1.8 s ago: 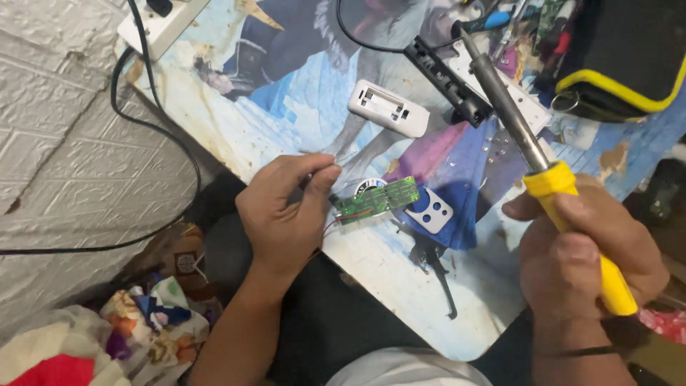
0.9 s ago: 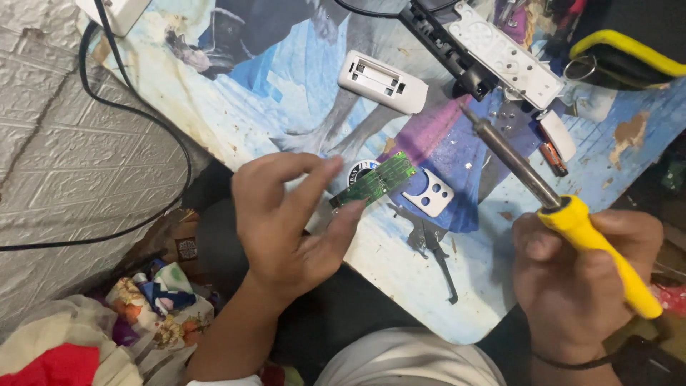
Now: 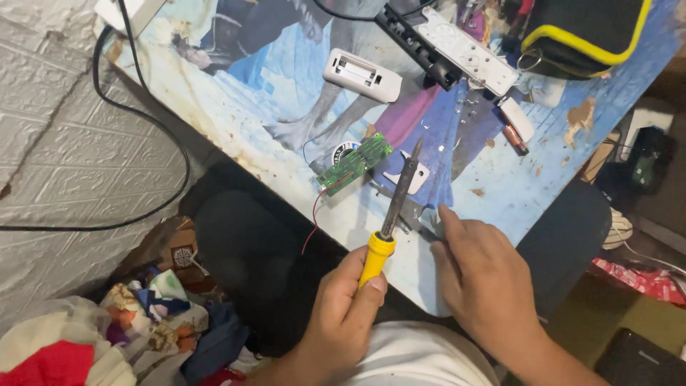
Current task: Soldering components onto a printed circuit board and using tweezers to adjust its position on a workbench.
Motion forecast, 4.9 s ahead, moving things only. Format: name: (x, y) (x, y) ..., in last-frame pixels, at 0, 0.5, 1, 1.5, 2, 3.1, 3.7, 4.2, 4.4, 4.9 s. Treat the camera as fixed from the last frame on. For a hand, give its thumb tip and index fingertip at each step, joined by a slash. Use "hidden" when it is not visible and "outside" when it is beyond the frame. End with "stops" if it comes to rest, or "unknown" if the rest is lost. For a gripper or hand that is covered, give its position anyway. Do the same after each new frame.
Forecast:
yellow-handled soldering iron: (383, 240) (388, 243) (385, 249) (393, 255) (395, 265) (477, 217) (483, 232) (473, 242) (466, 244) (453, 243)
black tweezers: (421, 228) (473, 164) (460, 170) (469, 145) (454, 189) (450, 184) stops
left hand: (380, 276)/(382, 289) (383, 268)/(396, 263) (376, 266)/(401, 263) (379, 273)/(409, 285) (376, 274)/(398, 302) (423, 255)/(392, 269) (318, 142)/(313, 130) (342, 165)/(345, 160) (343, 162)/(345, 162) (345, 160)/(349, 166)
right hand: (441, 249)/(444, 210) (492, 180)/(490, 160) (490, 167)/(481, 154) (489, 172)/(480, 159) (483, 181)/(479, 168) (462, 280)/(472, 240) (481, 264)/(500, 244) (484, 266)/(487, 249) (474, 264)/(476, 250) (464, 264)/(465, 245)

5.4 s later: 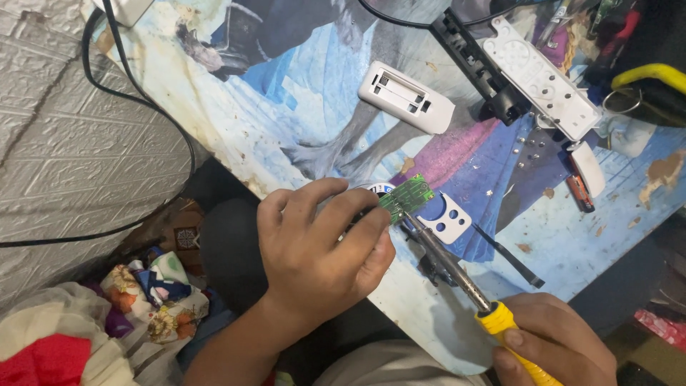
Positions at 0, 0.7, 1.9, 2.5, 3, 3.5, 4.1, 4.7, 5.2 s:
yellow-handled soldering iron: (492, 314) (493, 315) (482, 319) (483, 322) (477, 321) (476, 319) (476, 319) (497, 322) (552, 317)
green circuit board: (401, 199) (402, 199) (402, 201) (401, 202) (399, 202) (401, 202) (401, 201) (401, 202) (387, 210)
left hand: (383, 219)/(385, 222) (384, 215)/(386, 220) (381, 216)/(386, 221) (381, 219)/(381, 225) (375, 218)/(381, 227) (375, 217)/(381, 229) (378, 220)/(378, 229) (373, 217)/(377, 222) (315, 186)/(325, 175)
right hand: (502, 345)/(505, 322) (501, 344)/(504, 318) (483, 343)/(480, 334) (485, 347)/(478, 334) (476, 345)/(473, 337) (476, 342)/(473, 337) (477, 343)/(475, 338) (490, 349)/(503, 346) (549, 357)/(561, 331)

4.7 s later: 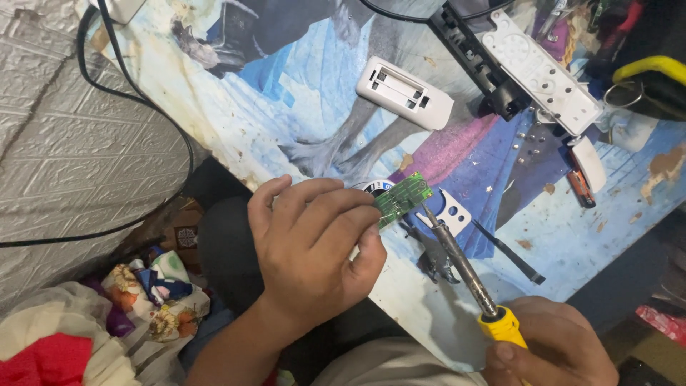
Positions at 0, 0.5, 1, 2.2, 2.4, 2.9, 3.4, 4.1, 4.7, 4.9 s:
yellow-handled soldering iron: (496, 320) (552, 315) (589, 333) (223, 128) (203, 129) (197, 117) stops
green circuit board: (399, 199) (385, 208) (385, 208) (385, 208) (385, 208) (385, 208) (390, 211) (401, 203) stops
black tweezers: (508, 252) (508, 252) (508, 252) (492, 242) (481, 239) (468, 221) (471, 239) (441, 231) (453, 222) (477, 276)
left hand: (370, 215)/(375, 220) (312, 184)/(322, 173) (312, 196)/(300, 169) (239, 176)/(215, 163) (218, 178)/(187, 148) (235, 171)/(185, 137) (336, 263)/(324, 243) (393, 230)/(371, 199) (393, 221)/(375, 199) (394, 223)/(374, 200)
right hand: (489, 347)/(502, 344) (549, 355)/(561, 328) (575, 362)/(563, 330) (486, 258)/(502, 225) (491, 247)/(491, 234) (488, 228)/(480, 209) (459, 255)/(476, 201) (444, 244)/(449, 230) (454, 258)/(445, 236) (456, 272)/(453, 223)

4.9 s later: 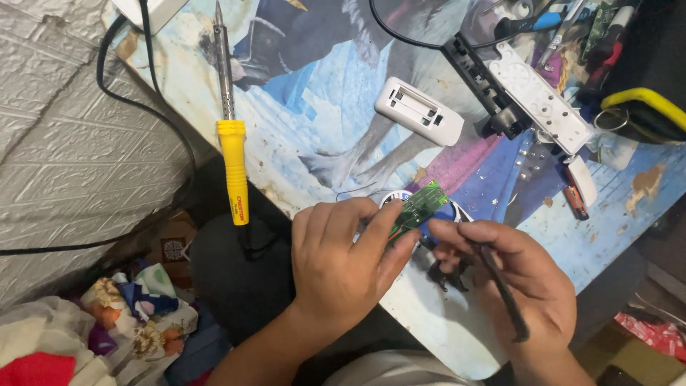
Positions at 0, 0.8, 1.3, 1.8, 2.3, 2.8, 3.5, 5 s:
black tweezers: (495, 277) (483, 293) (464, 281) (456, 288) (451, 285) (449, 287) (439, 289) (439, 285)
left hand: (415, 228)/(397, 206) (413, 231)/(398, 206) (408, 228)/(398, 209) (407, 227)/(399, 207) (408, 229)/(397, 208) (409, 229)/(398, 208) (409, 232)/(399, 207) (407, 231)/(411, 226)
right hand: (475, 274)/(468, 229) (450, 268)/(444, 243) (436, 265)/(446, 242) (441, 281)/(434, 243) (433, 268)/(430, 238) (431, 269)/(426, 240) stops

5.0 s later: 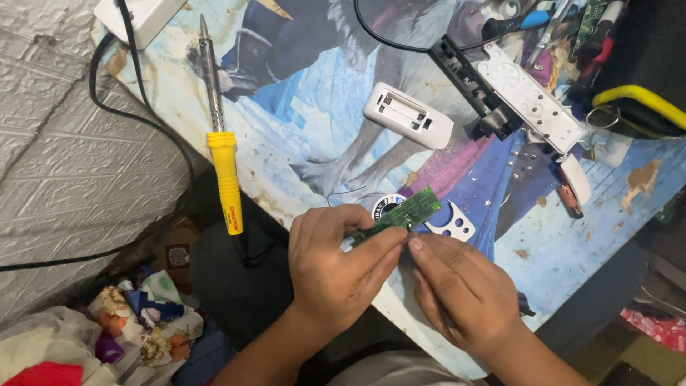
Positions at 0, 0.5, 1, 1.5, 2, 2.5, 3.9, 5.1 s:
green circuit board: (403, 214) (403, 214) (403, 213) (403, 221) (403, 232) (400, 233) (395, 224) (395, 224)
black tweezers: (431, 289) (429, 290) (438, 276) (462, 229) (467, 238) (466, 242) (487, 307) (486, 324)
left hand: (397, 236)/(401, 231) (398, 235)/(401, 231) (399, 236)/(401, 231) (391, 244)/(393, 243) (396, 249)/(397, 247) (382, 243)/(384, 244) (415, 310)/(436, 314) (415, 310)/(413, 304)
right hand: (419, 271)/(415, 244) (415, 269)/(414, 244) (434, 275)/(433, 246) (431, 234)/(442, 214) (426, 246)/(448, 224) (425, 248)/(445, 227) (445, 307)/(455, 294) (451, 316)/(452, 307)

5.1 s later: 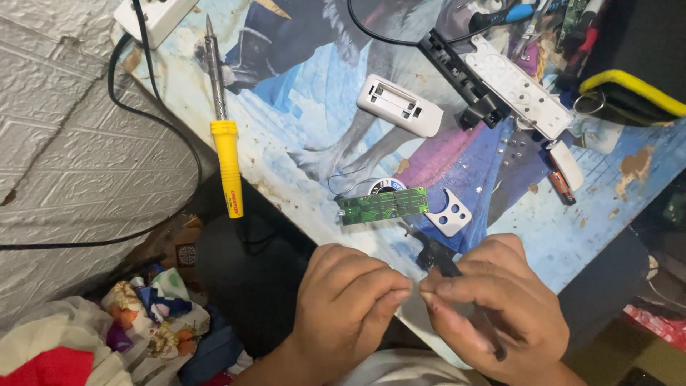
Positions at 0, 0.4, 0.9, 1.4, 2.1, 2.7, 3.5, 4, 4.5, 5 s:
green circuit board: (384, 206) (385, 205) (388, 209) (397, 236) (401, 243) stops
black tweezers: (469, 300) (489, 220) (465, 189) (503, 208) (514, 214) (512, 212) (513, 211) (513, 210) (521, 214) (523, 219)
left hand: (401, 287)/(400, 284) (348, 233)/(354, 228) (346, 227)/(352, 219) (348, 271)/(353, 258) (349, 275)/(355, 265) (353, 275)/(357, 265) (353, 278)/(358, 268) (353, 278)/(359, 269) (352, 276)/(358, 267) (343, 265)/(356, 263)
right hand: (436, 295)/(437, 284) (444, 235)/(465, 213) (427, 213)/(437, 178) (452, 240)/(483, 202) (460, 247)/(493, 200) (459, 244)/(489, 200) (459, 243)/(491, 200) (459, 241)/(493, 200) (462, 245)/(500, 202) (465, 252)/(500, 208)

